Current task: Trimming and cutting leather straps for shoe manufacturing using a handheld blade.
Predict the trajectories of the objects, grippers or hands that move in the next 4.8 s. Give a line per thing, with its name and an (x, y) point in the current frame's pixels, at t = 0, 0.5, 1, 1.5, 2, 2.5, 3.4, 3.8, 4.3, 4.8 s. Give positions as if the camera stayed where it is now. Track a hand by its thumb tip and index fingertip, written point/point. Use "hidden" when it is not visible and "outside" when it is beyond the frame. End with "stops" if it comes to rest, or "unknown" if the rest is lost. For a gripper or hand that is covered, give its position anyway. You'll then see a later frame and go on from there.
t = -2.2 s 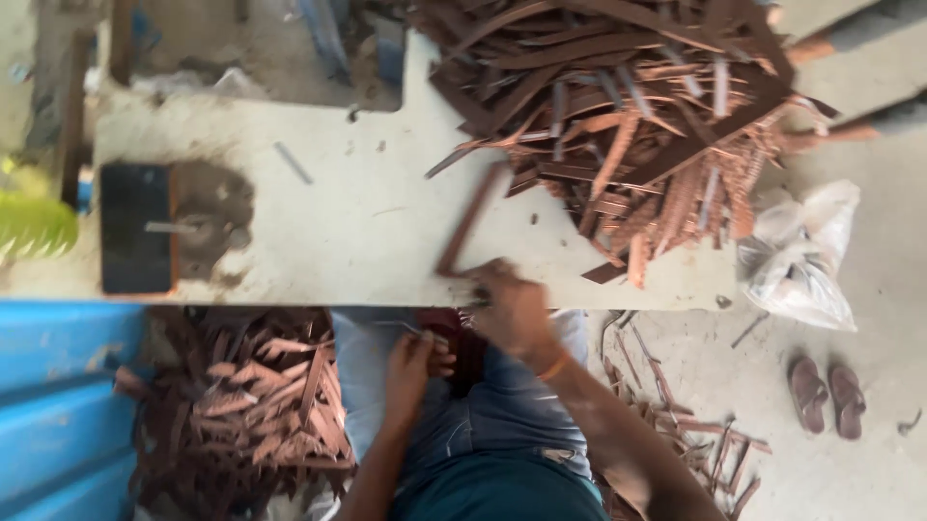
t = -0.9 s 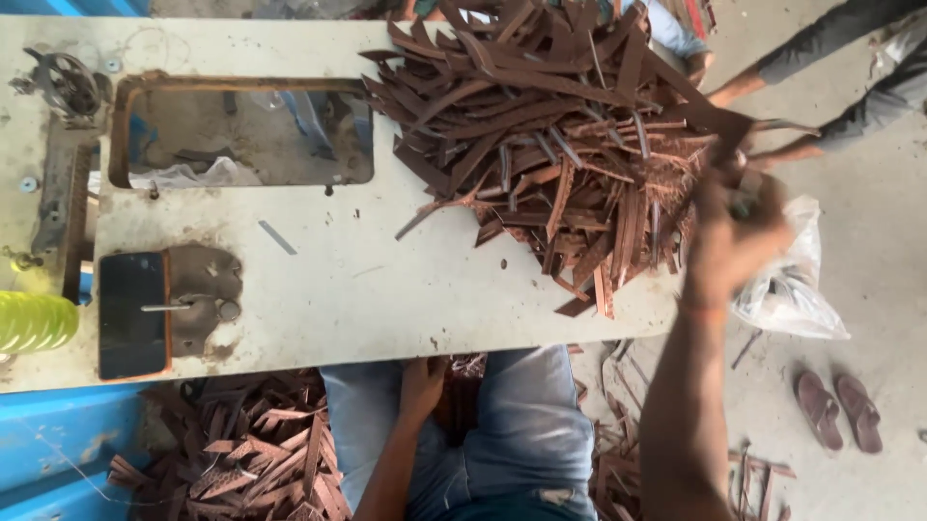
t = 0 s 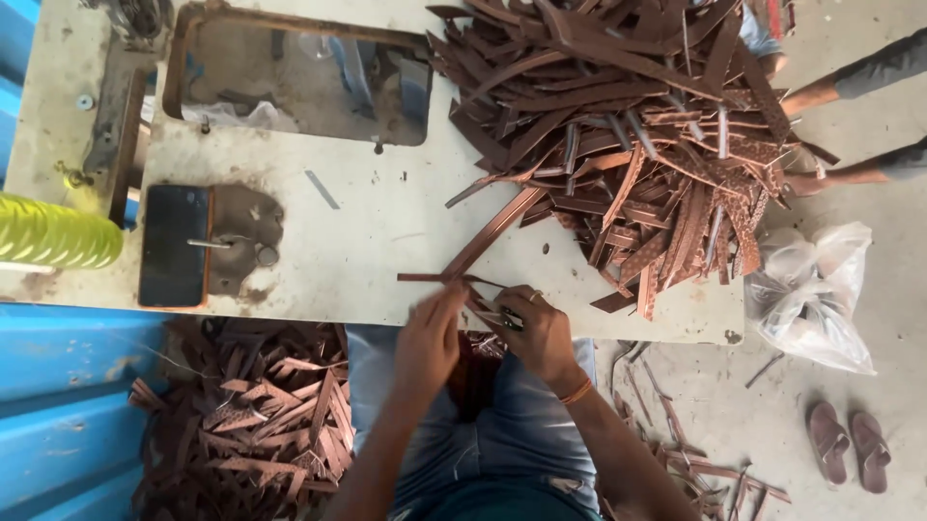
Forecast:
brown leather strap: (463, 268) (461, 278) (459, 280) (460, 285) stops
green thread snips: (503, 317) (492, 309) (493, 316) (504, 303) (501, 316) (487, 309) (478, 315) stops
left hand: (459, 314)/(462, 295) (461, 322)/(451, 301) (461, 321)/(458, 301) (451, 308)/(450, 307) (451, 304)/(450, 303) (450, 305)/(451, 303) (449, 305)/(449, 303) (450, 304)/(450, 305) (452, 307)/(449, 306) (444, 299)/(445, 303)
right hand: (498, 324)/(500, 303) (481, 311)/(481, 304) (469, 317)/(473, 312) (494, 301)/(492, 284) (484, 315)/(488, 285) (467, 312)/(477, 274) (482, 322)/(482, 310) (477, 322)/(480, 308) (473, 316)/(476, 303) (482, 315)/(480, 308)

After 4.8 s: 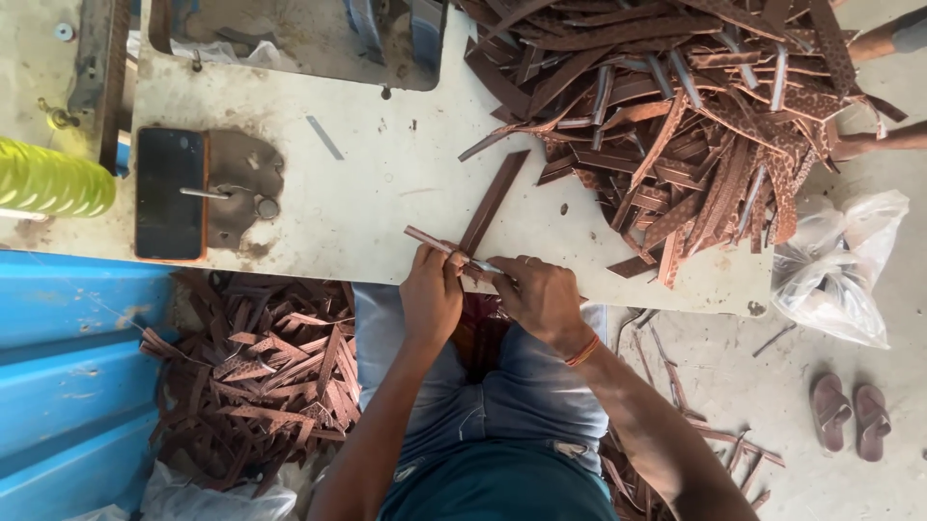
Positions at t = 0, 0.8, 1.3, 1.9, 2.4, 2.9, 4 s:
left hand: (456, 254)/(457, 258) (449, 255)/(452, 253) (445, 251)/(450, 254) (444, 250)/(450, 258) (435, 249)/(445, 253) (436, 248)/(442, 255) (455, 253)/(448, 260)
right hand: (496, 273)/(494, 265) (483, 266)/(489, 260) (478, 270)/(480, 259) (479, 266)/(480, 251) (481, 269)/(480, 256) (473, 270)/(476, 262) (489, 270)/(495, 255)

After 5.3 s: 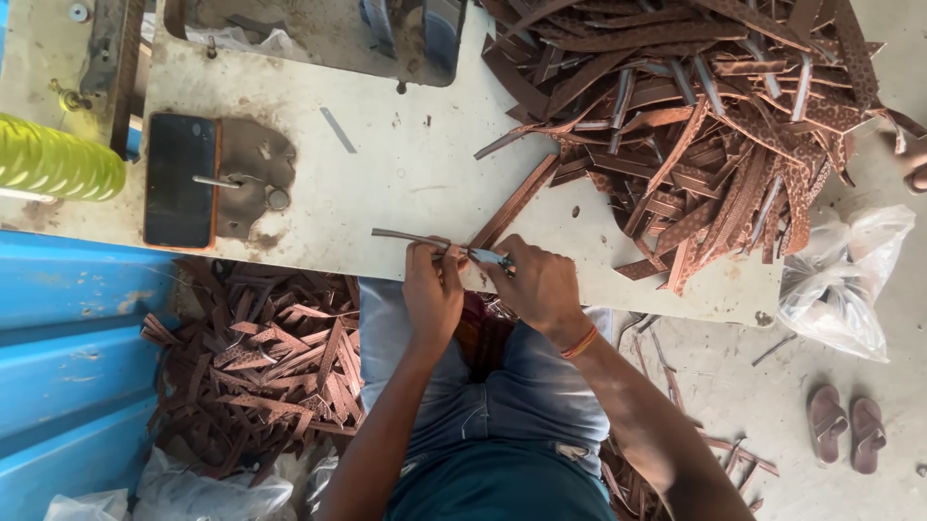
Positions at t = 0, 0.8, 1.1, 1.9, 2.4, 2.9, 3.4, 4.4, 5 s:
brown leather strap: (482, 242) (493, 246) (349, 290) (259, 369) hidden hidden hidden hidden hidden
brown leather strap: hidden hidden hidden (556, 125) (524, 252) (489, 285) (470, 239) (483, 235) (482, 235)
green thread snips: (492, 259) (502, 291) (384, 356) (505, 311) (588, 281) (536, 277) (528, 268) (536, 288) (533, 276)
left hand: (453, 247)/(448, 255) (455, 317)/(460, 317) (435, 309)/(452, 288) (488, 304)/(483, 295) (493, 319)/(495, 315) (477, 320)/(468, 297) (455, 254)/(446, 254) (483, 249)/(475, 251) (488, 254)/(479, 252)
right hand: (485, 263)/(501, 251) (483, 290)/(491, 259) (394, 360)/(392, 310) (576, 123)/(564, 92) (561, 258)/(552, 250) (512, 281)/(503, 271) (512, 266)/(521, 250) (514, 291)/(525, 261) (516, 277)/(527, 247)

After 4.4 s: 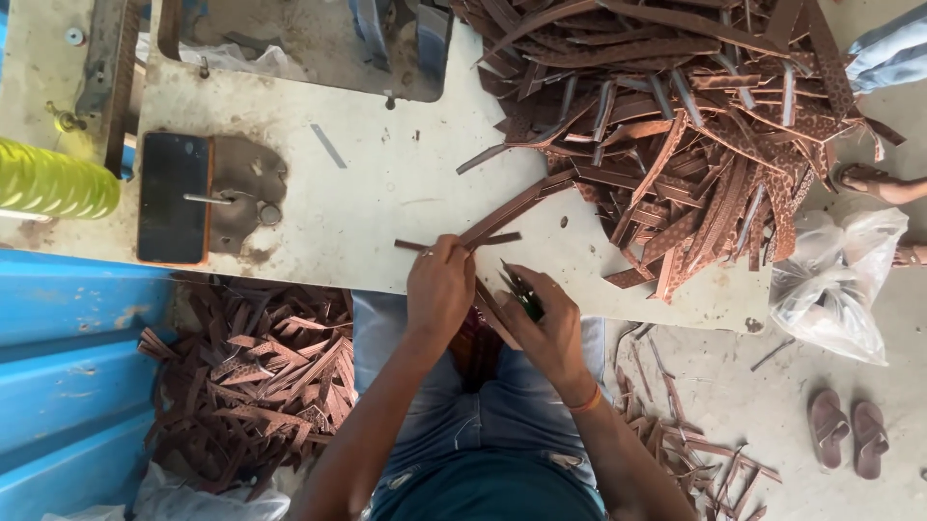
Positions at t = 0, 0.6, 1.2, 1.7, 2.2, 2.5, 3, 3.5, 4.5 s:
brown leather strap: (472, 242) (472, 242) (474, 246) (466, 217) (496, 250) stops
green thread snips: (524, 294) (521, 282) (508, 282) (531, 251) (571, 275) stops
left hand: (472, 256)/(464, 258) (476, 260)/(468, 258) (467, 257)/(460, 262) (453, 250)/(448, 240) (582, 438)/(575, 428) (581, 459)/(585, 443) (569, 444)/(567, 440) (583, 451)/(581, 445) (607, 412)/(606, 396)
right hand: (501, 297)/(512, 267) (503, 283)/(514, 253) (494, 282)/(503, 266) (526, 265)/(530, 242) (595, 437)/(595, 421) (607, 468)/(615, 439) (615, 497)/(604, 477) (609, 484)/(601, 456) (592, 460)/(601, 486)

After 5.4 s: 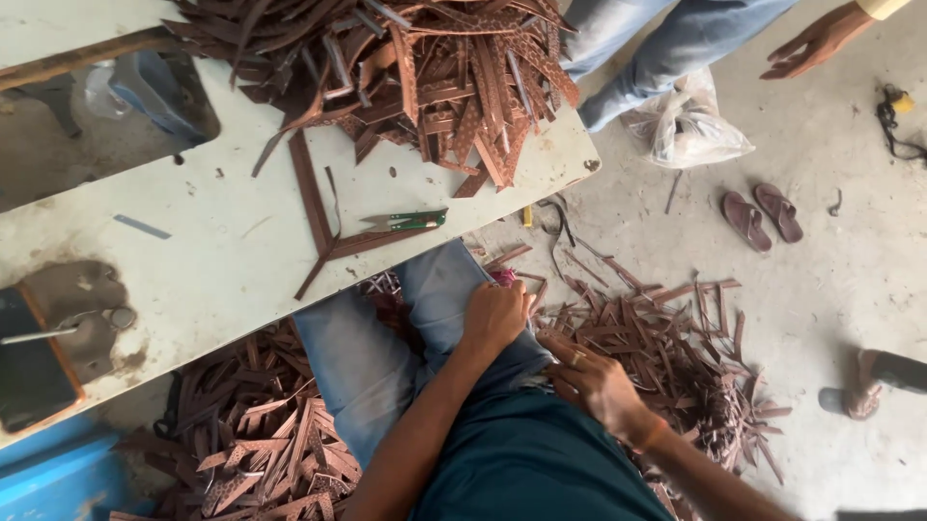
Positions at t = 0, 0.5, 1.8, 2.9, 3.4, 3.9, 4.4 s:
brown leather strap: (326, 239) (326, 239) (320, 218) (318, 235) (329, 231) stops
green thread snips: (408, 220) (408, 220) (408, 220) (393, 218) (392, 221) (367, 242) (358, 241)
small yellow packet: hidden (667, 170) (652, 39) hidden hidden hidden hidden
left hand: (533, 296)/(518, 298) (523, 298)/(517, 297) (339, 230)/(331, 228) (334, 253)/(319, 249) (334, 244)/(328, 244) (329, 248)/(329, 249) (336, 253)/(331, 250)
right hand: (559, 377)/(558, 374) (674, 202)/(655, 196) (660, 76)/(649, 66) (389, 213)/(381, 206) (380, 231)/(374, 212) (355, 243)/(359, 226) (353, 241)/(353, 230)

